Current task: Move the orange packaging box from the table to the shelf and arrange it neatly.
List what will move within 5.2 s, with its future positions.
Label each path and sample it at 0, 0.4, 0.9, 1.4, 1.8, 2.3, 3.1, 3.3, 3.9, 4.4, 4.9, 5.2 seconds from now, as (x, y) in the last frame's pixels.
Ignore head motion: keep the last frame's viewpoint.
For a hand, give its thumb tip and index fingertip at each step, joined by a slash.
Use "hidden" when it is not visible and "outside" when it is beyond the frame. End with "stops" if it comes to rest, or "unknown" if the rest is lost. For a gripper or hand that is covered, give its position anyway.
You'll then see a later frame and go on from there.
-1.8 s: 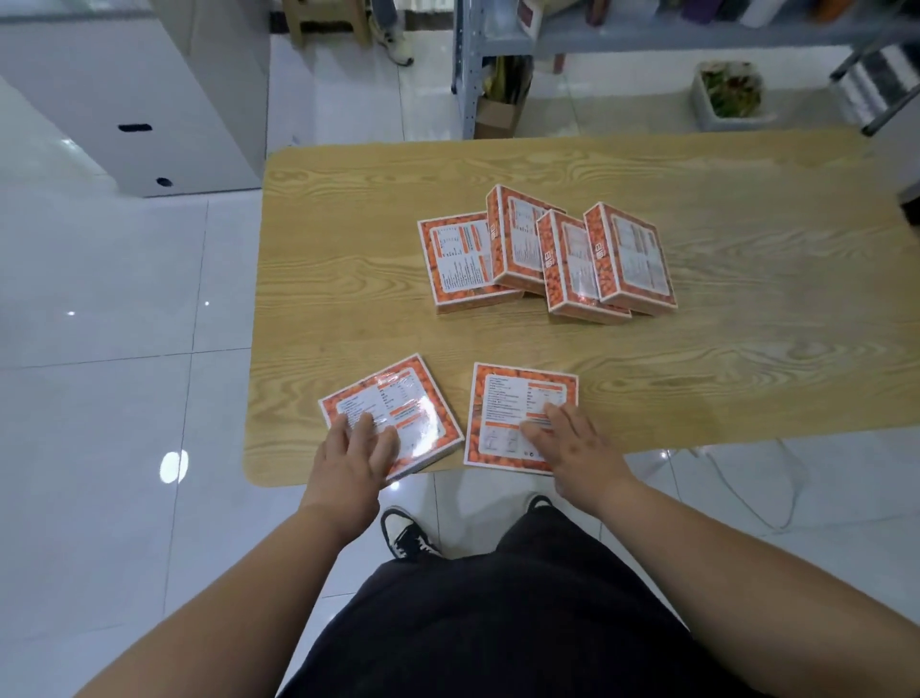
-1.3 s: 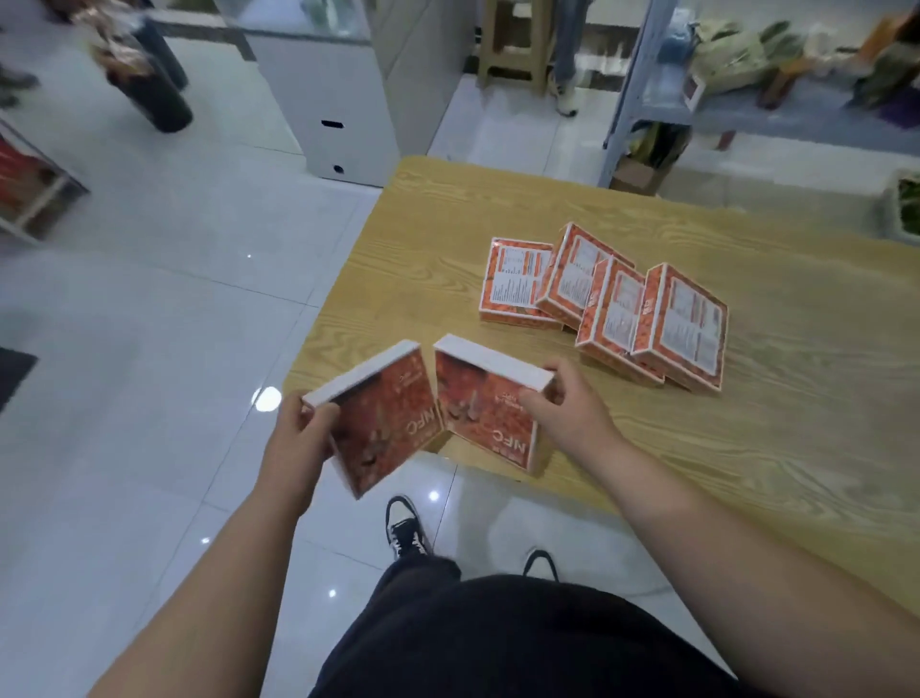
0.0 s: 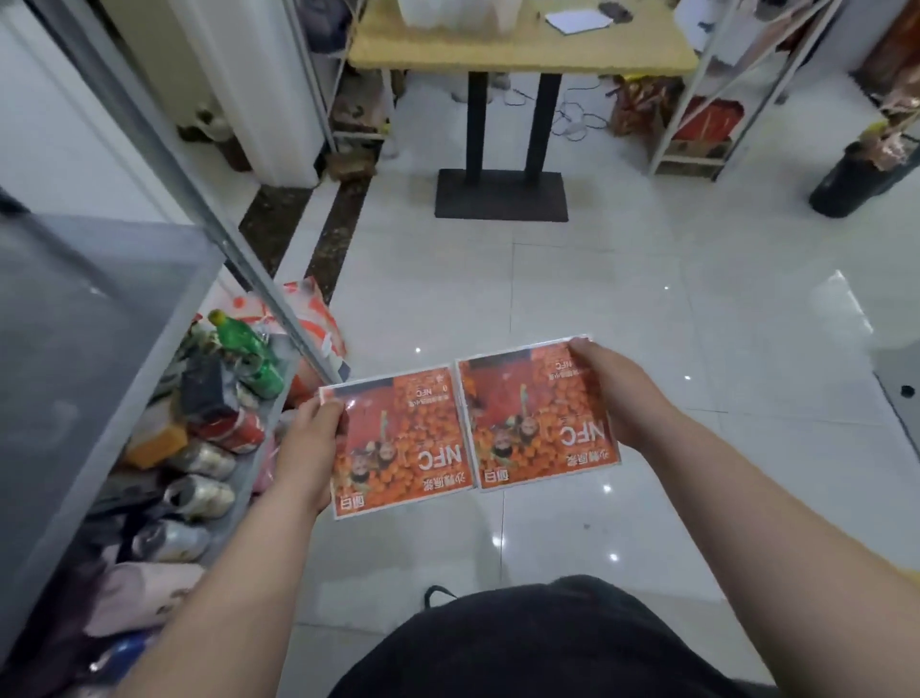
orange NFC box: (398, 439) (363, 458) (458, 458) (382, 425) (174, 400) outside outside outside outside outside outside outside
orange NFC box: (536, 412) (433, 390) (445, 381) (312, 415) (205, 396) outside outside outside outside outside outside outside
left hand: (339, 408)/(344, 414) (323, 418)/(320, 403) (371, 371)/(370, 402) (323, 447)/(318, 434) (112, 491)/(122, 504) outside unknown
right hand: (569, 342)/(561, 365) (427, 318)/(430, 345) (382, 345)/(368, 347) (343, 332)/(339, 358) (252, 371)/(222, 365) outside outside outside outside outside outside outside

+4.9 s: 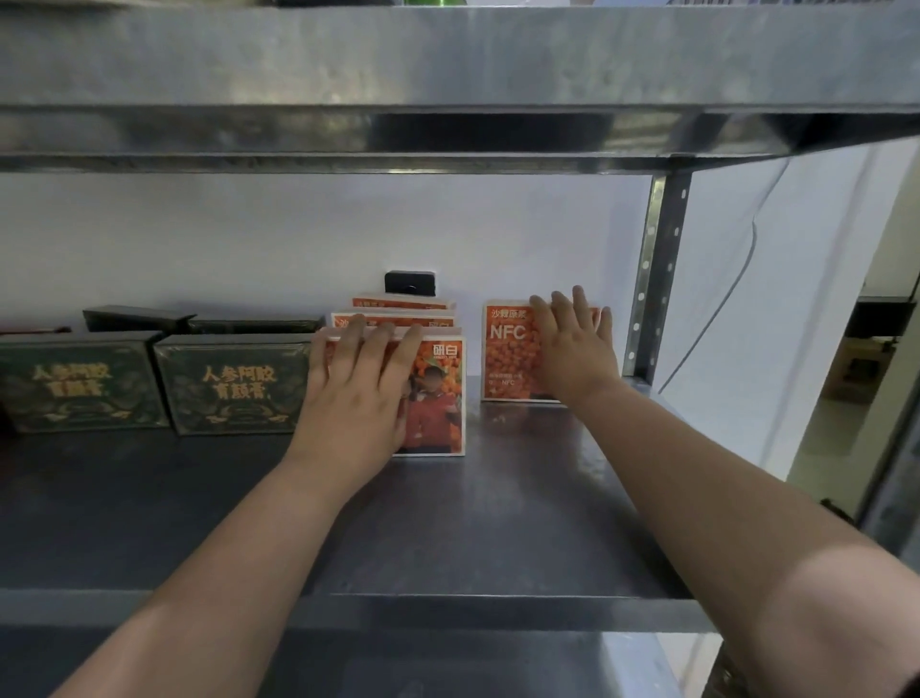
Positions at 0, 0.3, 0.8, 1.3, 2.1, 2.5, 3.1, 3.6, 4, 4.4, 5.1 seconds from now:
orange NFC box: (394, 393) (385, 396) (369, 368) stops
left hand: (394, 414)/(400, 334) (395, 430)/(402, 364) (415, 596)/(441, 532) outside unknown
right hand: (541, 354)/(541, 298) (514, 384)/(522, 329) (490, 600)/(520, 539) unknown

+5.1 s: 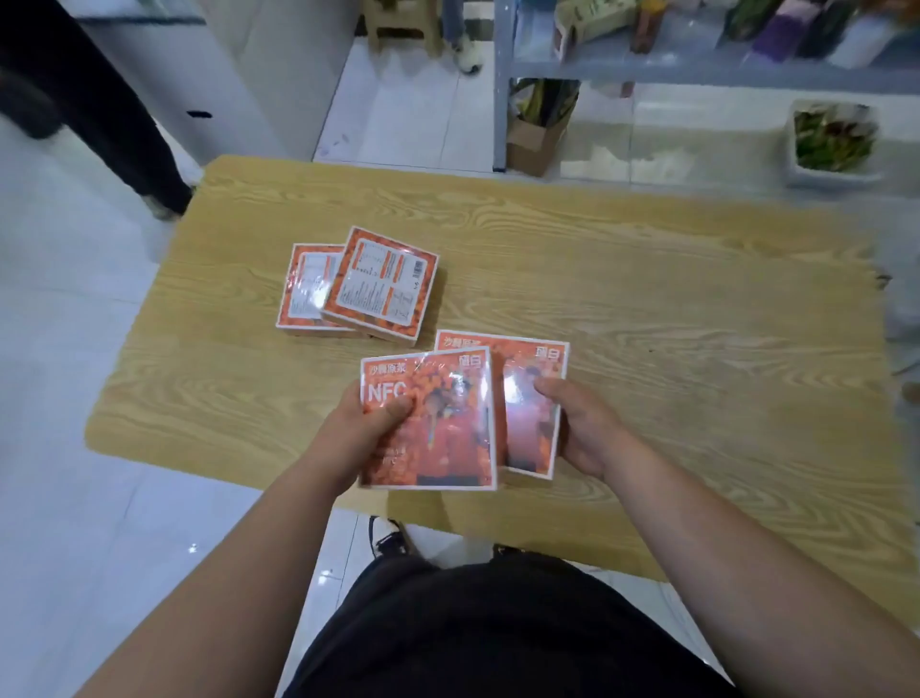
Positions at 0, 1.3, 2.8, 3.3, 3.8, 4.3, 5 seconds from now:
orange NFC box: (428, 419) outside hidden hidden hidden hidden hidden
orange NFC box: (510, 403) outside hidden hidden hidden hidden hidden
left hand: (414, 398)/(394, 391) outside unknown
right hand: (525, 387)/(513, 385) outside unknown

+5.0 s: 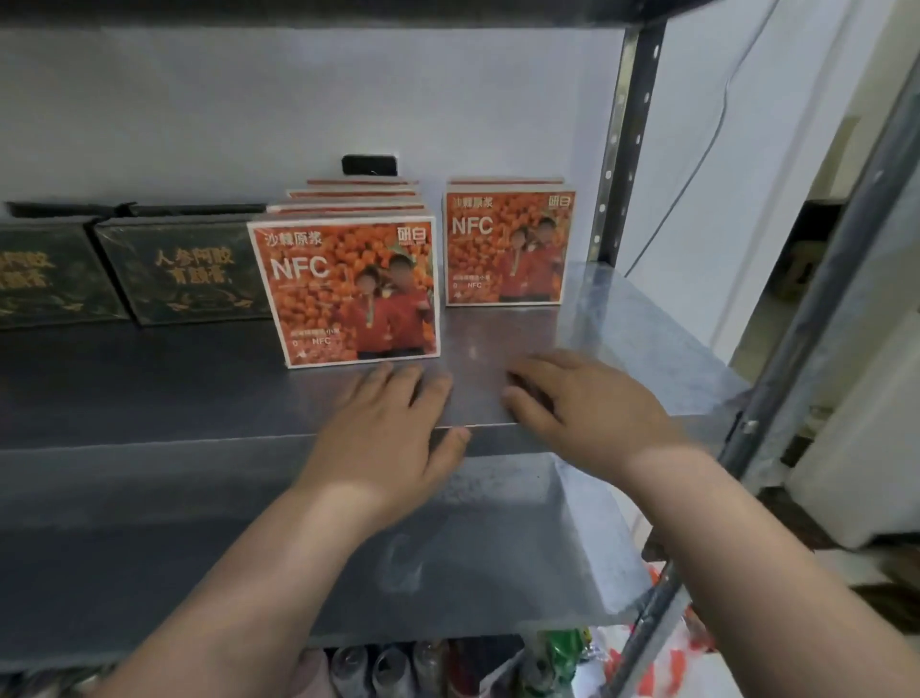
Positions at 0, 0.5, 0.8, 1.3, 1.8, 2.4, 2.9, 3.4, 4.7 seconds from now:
left hand: (460, 422)/(444, 375) outside/(509, 659) outside unknown
right hand: (507, 383)/(515, 382) outside outside unknown

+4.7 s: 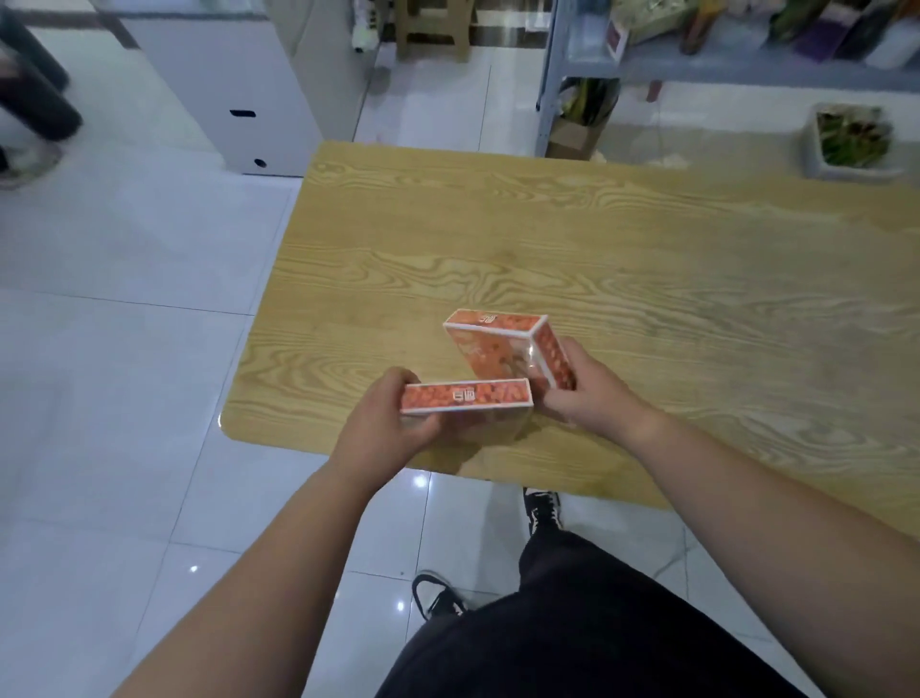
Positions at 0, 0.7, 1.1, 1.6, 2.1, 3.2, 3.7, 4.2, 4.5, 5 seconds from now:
orange NFC box: (467, 406) (264, 549) outside outside outside hidden hidden hidden hidden hidden
orange NFC box: (506, 350) (400, 397) (189, 561) outside outside hidden hidden hidden hidden hidden
left hand: (437, 420)/(421, 392) (160, 557)/(187, 551) outside outside outside unknown
right hand: (533, 398)/(531, 352) (381, 370)/(386, 360) (93, 614)/(106, 567) outside outside unknown

